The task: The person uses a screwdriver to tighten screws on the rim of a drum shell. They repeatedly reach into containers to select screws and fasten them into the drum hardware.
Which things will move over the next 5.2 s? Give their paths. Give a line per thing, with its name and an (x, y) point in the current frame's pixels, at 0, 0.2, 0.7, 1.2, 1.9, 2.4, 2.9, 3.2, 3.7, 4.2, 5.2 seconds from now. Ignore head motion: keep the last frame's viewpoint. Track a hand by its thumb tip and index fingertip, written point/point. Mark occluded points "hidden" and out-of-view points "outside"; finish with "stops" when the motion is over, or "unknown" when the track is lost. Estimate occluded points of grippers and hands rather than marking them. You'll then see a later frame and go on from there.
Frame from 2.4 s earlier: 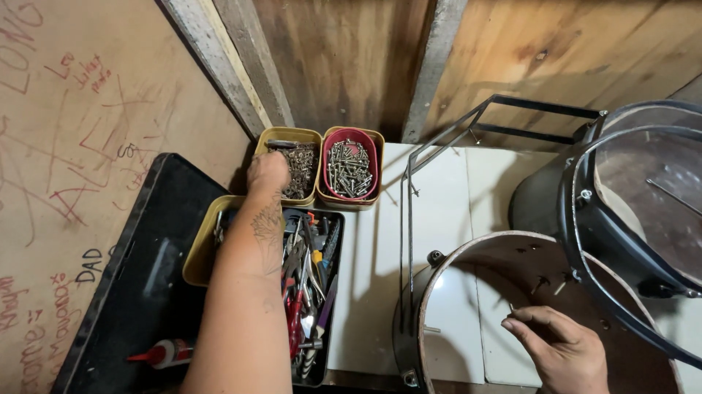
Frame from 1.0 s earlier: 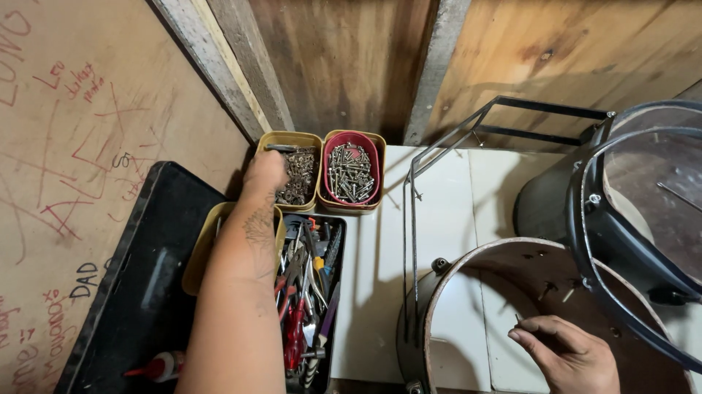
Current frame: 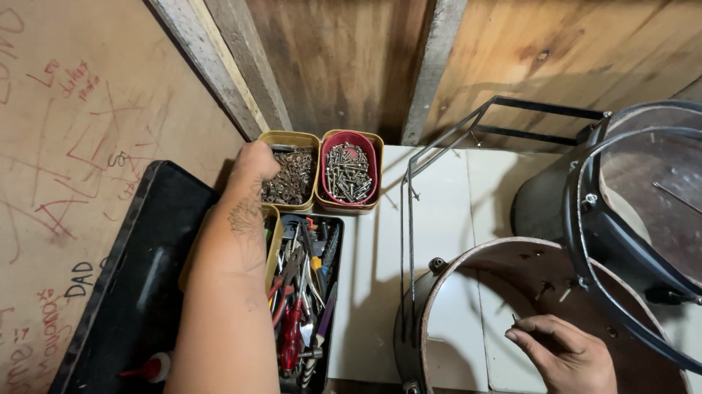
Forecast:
small metal screw: (514, 318) (514, 319) (515, 317) (514, 319) (515, 318) (515, 316) (511, 315) (510, 314) (512, 316) (484, 328) (506, 382)
small metal washer: hidden hidden hidden hidden hidden hidden hidden hidden hidden (441, 279) (512, 388)
left hand: (268, 171)/(271, 170) (269, 173)/(269, 174) (265, 170)/(266, 167) (265, 178)/(276, 162) (266, 173)/(265, 168) (268, 174)/(271, 169) (272, 170)/(272, 165) (275, 172)/(271, 166) (301, 161)/(302, 155) (437, 280)/(433, 280) outside/(507, 385)
right hand: (509, 334)/(516, 331) (508, 333)/(513, 328) (508, 332)/(515, 329) (508, 334)/(513, 330) (509, 332)/(515, 329) (510, 332)/(514, 328) (506, 330)/(511, 327) (504, 330)/(511, 326) (512, 333)/(517, 324) (490, 349)/(486, 342) outside/(510, 380)

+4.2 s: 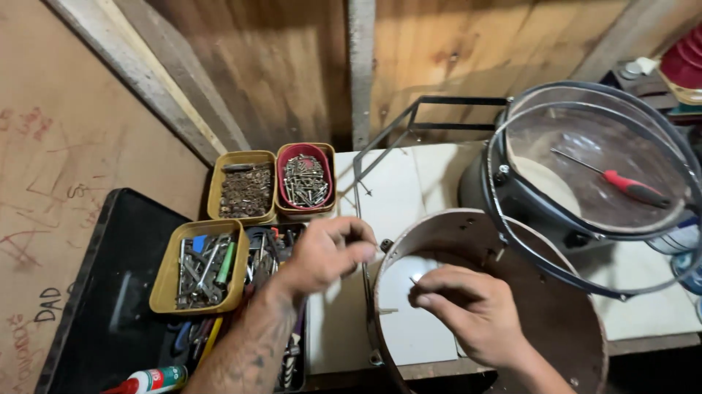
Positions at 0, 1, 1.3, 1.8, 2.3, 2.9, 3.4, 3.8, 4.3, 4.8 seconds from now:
small metal screw: (414, 281) (433, 319) (438, 327) (438, 321) (454, 332) (452, 345) (446, 345) (450, 355) (428, 318) (391, 350)
small metal washer: (378, 251) (433, 321) (443, 331) (445, 334) (465, 348) (443, 330) (446, 346) (449, 352) (430, 319) hidden
left hand: (375, 252)/(373, 253) (431, 326)/(429, 319) (436, 340)/(437, 329) (444, 347)/(443, 344) (460, 352)/(458, 347) (433, 336)/(445, 317) (447, 358)/(446, 338) (442, 359)/(437, 337) (361, 313)/(356, 300) (377, 386)/(357, 350)
right hand: (419, 297)/(417, 293) (435, 338)/(436, 317) (442, 344)/(444, 328) (444, 339)/(442, 319) (459, 345)/(454, 327) (461, 352)/(456, 337) (456, 356)/(443, 309) (453, 362)/(442, 343) (434, 328)/(426, 313) (398, 348)/(398, 348)

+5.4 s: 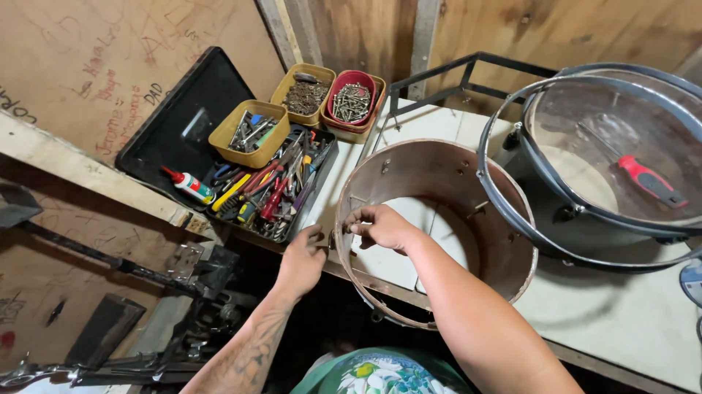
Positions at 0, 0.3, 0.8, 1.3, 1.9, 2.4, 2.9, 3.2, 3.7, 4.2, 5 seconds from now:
left hand: (321, 250)/(318, 226) (326, 249)/(320, 229) (324, 239)/(324, 224) (328, 235)/(327, 222) (328, 234)/(328, 221) (326, 224)/(326, 217) (337, 222)/(329, 219) (335, 224)/(330, 219) (334, 227)/(327, 217) (341, 223)/(334, 216) (340, 223)/(334, 217)

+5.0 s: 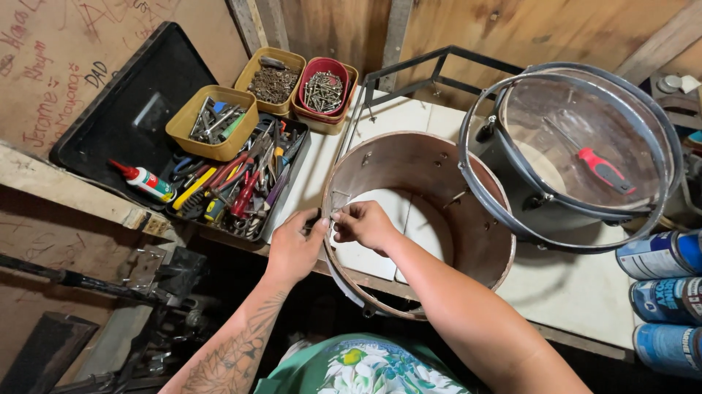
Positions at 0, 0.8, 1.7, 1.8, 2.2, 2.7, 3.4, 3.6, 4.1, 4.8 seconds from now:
red and black screwdriver: (589, 156) (589, 156) (589, 156) (589, 156) (589, 156) (589, 156) (602, 149) (559, 136) (404, 218) (397, 219)
left hand: (326, 219)/(317, 212) (327, 219)/(317, 212) (327, 218)/(316, 211) (326, 218)/(316, 211) (326, 219)/(317, 212) (325, 219)/(318, 210) (298, 247)/(310, 223) (298, 254)/(307, 225) (316, 226)/(313, 216) (313, 214)/(312, 213)
right hand: (334, 214)/(334, 221) (335, 213)/(336, 231) (337, 211)/(337, 225) (337, 216)/(337, 227) (339, 212)/(338, 226) (339, 205)/(347, 234) (618, 175)/(630, 152) (584, 174)/(578, 146) (426, 229)/(419, 208) (420, 231)/(413, 208)

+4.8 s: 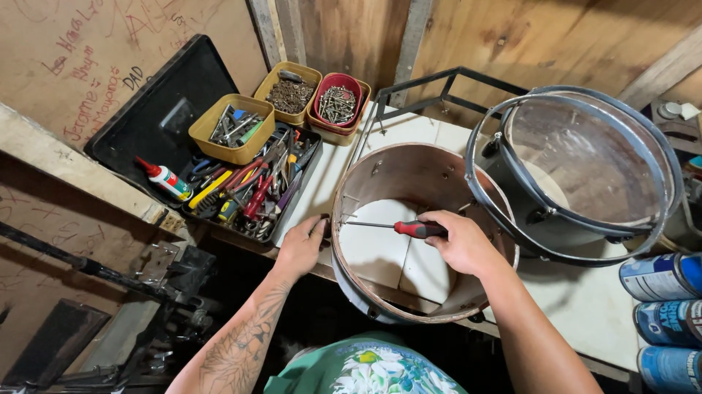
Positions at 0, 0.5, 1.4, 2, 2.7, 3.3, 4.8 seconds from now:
left hand: (323, 219)/(322, 219) (323, 215)/(324, 217) (325, 217)/(326, 217) (321, 232)/(325, 219) stops
right hand: (426, 240)/(420, 218) (423, 241)/(419, 218) (429, 233)/(427, 217) (423, 213)/(425, 212) (430, 201)/(427, 207) (425, 213)/(428, 210) (425, 212)/(418, 204)

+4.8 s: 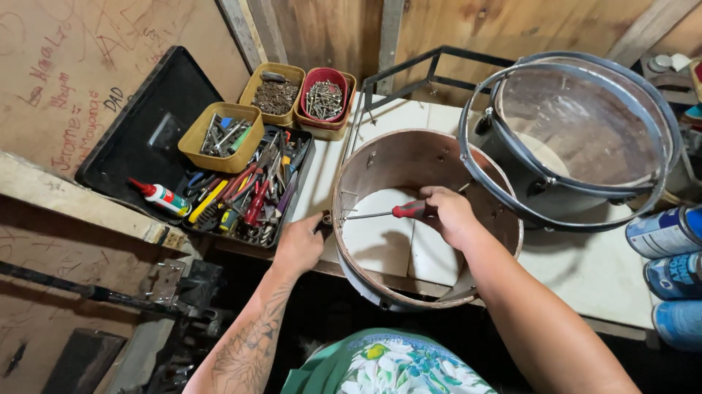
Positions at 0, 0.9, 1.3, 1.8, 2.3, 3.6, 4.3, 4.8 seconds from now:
red and black screwdriver: (400, 211) (401, 210) (403, 209) (402, 217) (400, 218) (396, 226) (385, 224) (379, 220)
left hand: (321, 232)/(324, 216) (321, 231)/(325, 214) (322, 230)/(326, 214) (324, 228)/(324, 213) (323, 223)/(324, 215) (364, 223)/(369, 220) (348, 215)/(357, 211) (354, 213)/(360, 213)
right hand: (425, 198)/(417, 190) (424, 193)/(424, 192) (424, 193)/(424, 190) (410, 199)/(414, 212) (419, 228)/(412, 209) (389, 240)/(395, 229) (381, 220)/(388, 222) (376, 225)/(382, 228)

